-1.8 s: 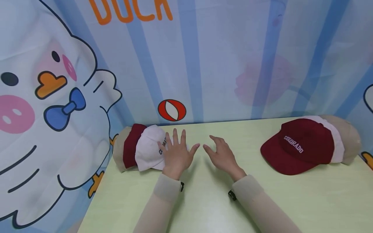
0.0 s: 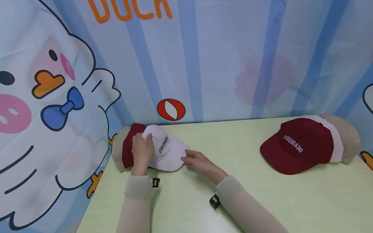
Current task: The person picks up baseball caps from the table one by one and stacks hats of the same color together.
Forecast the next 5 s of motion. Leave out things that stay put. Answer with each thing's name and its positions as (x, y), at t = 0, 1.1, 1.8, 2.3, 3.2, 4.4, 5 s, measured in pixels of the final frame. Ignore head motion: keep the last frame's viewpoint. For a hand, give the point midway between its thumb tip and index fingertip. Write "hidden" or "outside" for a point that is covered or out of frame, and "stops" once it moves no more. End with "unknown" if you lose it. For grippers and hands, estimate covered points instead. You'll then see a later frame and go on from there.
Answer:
pale pink baseball cap: (161, 148) (180, 144) (196, 151) (200, 156) (200, 144) (197, 141) (192, 140)
left hand: (150, 133) (169, 122) (189, 127) (198, 131) (192, 124) (190, 133) (187, 133)
right hand: (183, 151) (201, 147) (205, 132) (203, 135) (206, 124) (206, 123) (203, 125)

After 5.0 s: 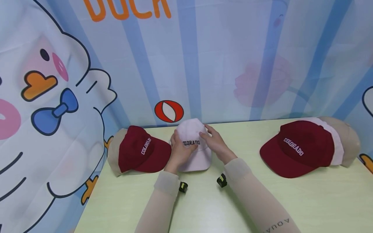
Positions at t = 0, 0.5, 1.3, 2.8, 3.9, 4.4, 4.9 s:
dark red baseball cap: (297, 148) (297, 148) (297, 148) (297, 148) (295, 148) (293, 147) (289, 148)
left hand: (185, 135) (185, 134) (207, 133) (254, 150) (257, 156) (258, 158) (259, 166)
right hand: (202, 127) (203, 128) (219, 130) (270, 136) (303, 128) (296, 123) (290, 120)

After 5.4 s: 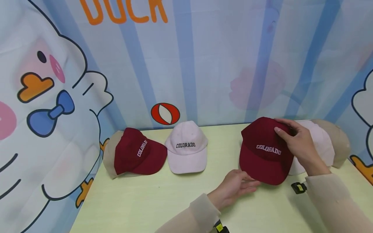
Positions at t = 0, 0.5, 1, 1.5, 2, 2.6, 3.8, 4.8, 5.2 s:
dark red baseball cap: (268, 150) (254, 150) (242, 147) (235, 145) (233, 144) (233, 143) (235, 139) stops
left hand: (245, 172) (236, 174) (230, 173) (231, 172) (226, 168) (221, 166) (198, 148) (145, 139) (131, 139)
right hand: (269, 123) (255, 123) (241, 122) (234, 120) (231, 119) (231, 119) (212, 135) (173, 154) (169, 158)

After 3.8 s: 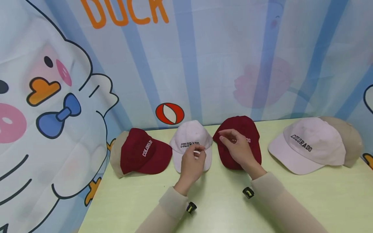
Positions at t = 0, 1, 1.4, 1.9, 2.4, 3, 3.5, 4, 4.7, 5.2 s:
dark red baseball cap: (144, 151) (144, 151) (144, 151) (146, 152) (146, 150) (146, 146) (159, 146) (182, 151) (208, 162) (220, 168)
left hand: (203, 148) (149, 139) (136, 139) (133, 138) (133, 134) (134, 128) (146, 126) (171, 129) (201, 136) (214, 139)
right hand: (217, 134) (177, 153) (174, 158) (171, 159) (170, 159) (171, 159) (184, 159) (201, 142) (216, 132) (228, 143)

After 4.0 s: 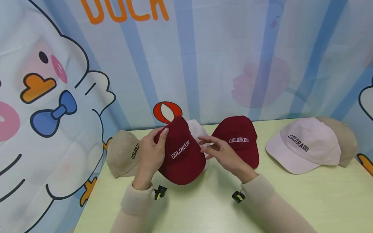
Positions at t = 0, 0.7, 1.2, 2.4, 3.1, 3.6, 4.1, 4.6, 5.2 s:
dark red baseball cap: (181, 151) (207, 162) (219, 168) (241, 146) (238, 144) stops
left hand: (170, 128) (200, 136) (212, 139) (221, 134) (224, 139) (223, 138) (230, 135) (248, 143) (264, 155)
right hand: (199, 141) (215, 131) (227, 142) (247, 126) (247, 124) (249, 126) (260, 128) (274, 129) (308, 126)

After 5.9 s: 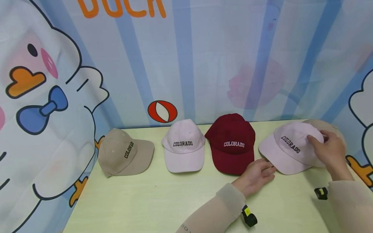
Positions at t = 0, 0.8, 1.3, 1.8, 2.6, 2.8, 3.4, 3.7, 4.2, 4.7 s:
pale pink baseball cap: (292, 146) (295, 146) (296, 143) (287, 148) (248, 160) (241, 164) (216, 161) (202, 160) (188, 156) (186, 152)
left hand: (265, 158) (261, 158) (262, 157) (244, 154) (224, 134) (222, 131) (201, 136) (188, 134) (174, 133) (172, 132)
right hand: (307, 132) (301, 128) (303, 124) (292, 125) (253, 134) (245, 137) (220, 132) (209, 131) (197, 132) (195, 133)

